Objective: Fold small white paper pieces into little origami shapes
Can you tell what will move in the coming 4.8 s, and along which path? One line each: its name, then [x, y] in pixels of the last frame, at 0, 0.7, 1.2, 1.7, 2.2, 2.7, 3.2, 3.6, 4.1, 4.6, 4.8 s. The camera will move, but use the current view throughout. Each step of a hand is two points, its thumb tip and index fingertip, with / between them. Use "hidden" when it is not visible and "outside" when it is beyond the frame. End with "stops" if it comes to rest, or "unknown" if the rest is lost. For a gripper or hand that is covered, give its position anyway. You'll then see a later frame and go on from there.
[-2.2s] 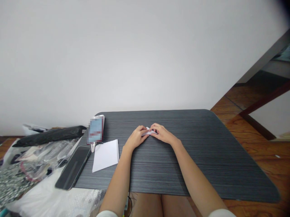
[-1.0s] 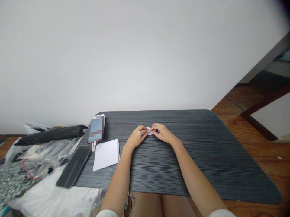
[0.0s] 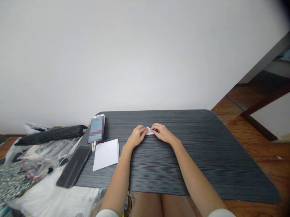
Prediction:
small creased white paper: [149, 131] [148, 128] [148, 126] [149, 125] [150, 126] [151, 126] [151, 127] [150, 127] stops
left hand: [147, 131]/[150, 131] [141, 127]/[144, 122] [143, 127]/[142, 124] [142, 126]/[143, 124] [152, 132]/[149, 123] [152, 131]/[149, 122] [144, 124]/[146, 121] [142, 124]/[144, 125] [141, 125]/[143, 126] [144, 125]/[141, 121] [143, 125]/[139, 120]
right hand: [152, 131]/[151, 132] [154, 128]/[153, 130] [154, 124]/[153, 125] [156, 121]/[156, 121] [154, 122]/[153, 121] [156, 120]/[153, 119] [153, 125]/[150, 121] [155, 121]/[153, 121] [155, 122]/[154, 120] [154, 122]/[152, 120] [152, 126]/[150, 121]

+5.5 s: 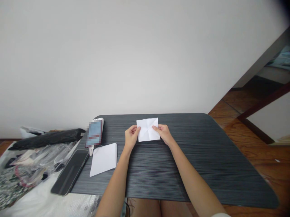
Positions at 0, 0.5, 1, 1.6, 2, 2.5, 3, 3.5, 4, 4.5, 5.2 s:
small creased white paper: [148, 130] [149, 131] [149, 133] [150, 134] [149, 135] [149, 135] [147, 127] [147, 130] [150, 133] [150, 132] [149, 137]
left hand: [141, 128]/[141, 127] [141, 129]/[142, 129] [140, 131]/[142, 130] [138, 132]/[141, 134] [142, 127]/[148, 131] [146, 130]/[147, 136] [143, 128]/[145, 128] [145, 128]/[147, 129] [149, 131]/[149, 132] [145, 129]/[146, 130] [145, 129]/[145, 129]
right hand: [153, 127]/[150, 128] [154, 128]/[151, 128] [155, 130]/[153, 130] [156, 131]/[156, 133] [157, 132]/[158, 136] [158, 132]/[158, 137] [156, 123]/[154, 118] [151, 127]/[151, 127] [152, 125]/[150, 129] [153, 124]/[149, 125] [150, 129]/[147, 132]

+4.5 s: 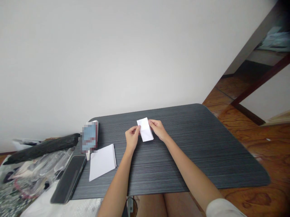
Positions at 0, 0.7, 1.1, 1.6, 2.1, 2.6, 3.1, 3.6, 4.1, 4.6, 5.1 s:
right hand: [148, 121]/[144, 123] [145, 126]/[143, 130] [144, 127]/[144, 130] [147, 124]/[146, 126] [146, 125]/[145, 126] [147, 128]/[144, 129] [145, 129]/[143, 121] [144, 130]/[145, 131] [147, 125]/[146, 128] [148, 126]/[148, 130] [146, 129]/[145, 130]

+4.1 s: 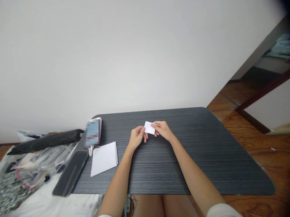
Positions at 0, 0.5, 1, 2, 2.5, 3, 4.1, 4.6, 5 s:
left hand: [147, 128]/[148, 131] [145, 128]/[148, 127] [145, 128]/[145, 127] [143, 127]/[144, 125] [144, 127]/[145, 125] [142, 126]/[142, 125] [142, 126]/[142, 126] [145, 128]/[144, 125] [143, 127]/[142, 122]
right hand: [151, 125]/[150, 128] [151, 126]/[151, 130] [149, 129]/[148, 130] [151, 124]/[150, 119] [152, 123]/[150, 119] [151, 126]/[148, 121] [151, 126]/[146, 126] [150, 127]/[147, 120] [149, 126]/[148, 120]

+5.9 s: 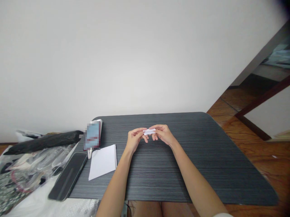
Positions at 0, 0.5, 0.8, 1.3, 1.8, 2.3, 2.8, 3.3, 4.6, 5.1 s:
small creased white paper: [149, 132] [149, 131] [149, 132] [148, 128] [146, 130] [145, 133] [147, 137] [145, 137] [145, 139] [146, 140]
left hand: [145, 132]/[148, 130] [144, 132]/[147, 132] [144, 132]/[147, 132] [144, 130]/[146, 125] [143, 132]/[144, 123] [143, 130]/[145, 131] [145, 134]/[146, 133] [143, 132]/[144, 132] [145, 132]/[146, 135] [146, 134]/[146, 136]
right hand: [152, 130]/[149, 130] [152, 130]/[151, 131] [152, 131]/[151, 131] [151, 129]/[148, 127] [149, 130]/[148, 131] [148, 131]/[146, 127] [148, 132]/[148, 131] [148, 133]/[145, 132] [151, 134]/[146, 135] [149, 136]/[148, 136]

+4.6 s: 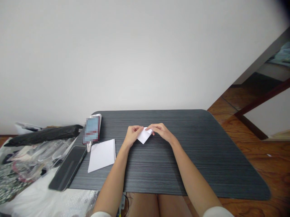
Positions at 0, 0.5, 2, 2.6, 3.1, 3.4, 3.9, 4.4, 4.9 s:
small creased white paper: [145, 134] [145, 135] [148, 128] stops
left hand: [144, 128]/[145, 131] [145, 129]/[146, 131] [147, 131]/[148, 126] stops
right hand: [150, 129]/[145, 131] [148, 131]/[148, 131] [150, 132]/[148, 126] [150, 133]/[147, 126] [149, 133]/[146, 124] stops

